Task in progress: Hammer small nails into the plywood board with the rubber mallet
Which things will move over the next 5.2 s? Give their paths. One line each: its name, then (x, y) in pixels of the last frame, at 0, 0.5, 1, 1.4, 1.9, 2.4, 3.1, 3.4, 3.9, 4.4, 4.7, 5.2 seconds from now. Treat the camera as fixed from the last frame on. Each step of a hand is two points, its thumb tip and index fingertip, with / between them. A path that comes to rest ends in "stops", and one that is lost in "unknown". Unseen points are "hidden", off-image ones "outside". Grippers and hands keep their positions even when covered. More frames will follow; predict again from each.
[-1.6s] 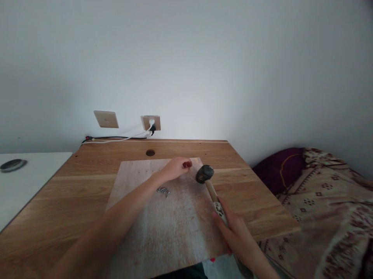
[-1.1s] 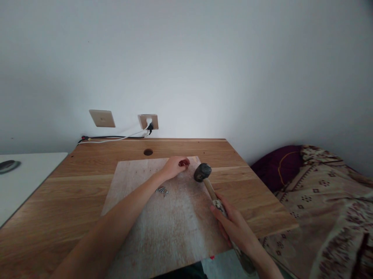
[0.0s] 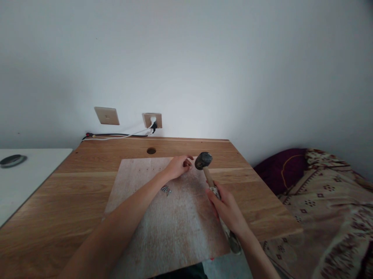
rubber mallet with wooden handle: (212, 188) (211, 189) (210, 190) (209, 190) (210, 190) (200, 185) (204, 188) (202, 188) (195, 186) (197, 185) stops
left hand: (189, 168)/(194, 162) (175, 182)/(179, 181) (172, 188)/(178, 189) (180, 167)/(186, 166) (182, 167)/(186, 167) (171, 172)/(173, 172) (173, 167)/(179, 163) (175, 167)/(176, 167) (175, 168)/(178, 163) (174, 191)/(177, 195) (174, 182)/(178, 186) (167, 168)/(168, 169)
right hand: (206, 189)/(204, 186) (203, 191)/(203, 187) (203, 191)/(205, 195) (204, 190)/(204, 193) (203, 191)/(203, 193) (194, 187)/(195, 190) (197, 189)/(198, 192) (195, 190)/(197, 193) (189, 187)/(190, 192) (191, 188)/(192, 192) (193, 188)/(195, 194) (191, 189)/(193, 195)

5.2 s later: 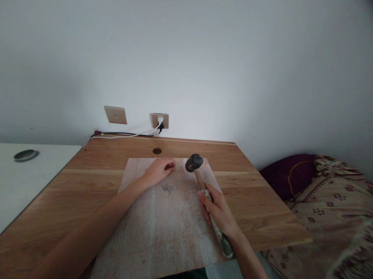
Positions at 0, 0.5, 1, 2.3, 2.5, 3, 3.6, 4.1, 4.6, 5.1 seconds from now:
rubber mallet with wooden handle: (203, 190) (189, 186) (194, 186) (195, 188) (191, 189) (182, 186) (188, 184) stops
left hand: (172, 169)/(174, 170) (171, 170)/(174, 162) (168, 193)/(168, 191) (167, 169)/(169, 170) (166, 170)/(171, 164) (166, 170)/(169, 164) (160, 189)/(166, 186) (165, 186)/(169, 189) (159, 167)/(161, 167) (159, 169)/(162, 169)
right hand: (197, 190)/(199, 197) (185, 189)/(183, 188) (187, 188)/(187, 189) (189, 189)/(189, 193) (185, 190)/(185, 192) (175, 188)/(174, 187) (181, 185)/(181, 187) stops

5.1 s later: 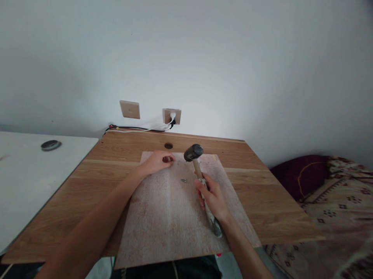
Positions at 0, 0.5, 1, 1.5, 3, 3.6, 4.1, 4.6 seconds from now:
rubber mallet with wooden handle: (200, 179) (191, 180) (189, 181) (207, 181) (183, 179) (218, 181) (203, 182) (184, 181)
left hand: (172, 163)/(174, 163) (171, 163)/(175, 157) (168, 163)/(172, 156) (184, 183)/(184, 186) (163, 165)/(168, 154) (195, 185)/(195, 190) (160, 161)/(163, 161) (158, 163)/(162, 161)
right hand: (195, 180)/(194, 181) (184, 182)/(183, 182) (183, 184)/(181, 181) (201, 181)/(200, 183) (176, 183)/(178, 185) (211, 181)/(213, 188) (196, 183)/(196, 187) (176, 183)/(179, 187)

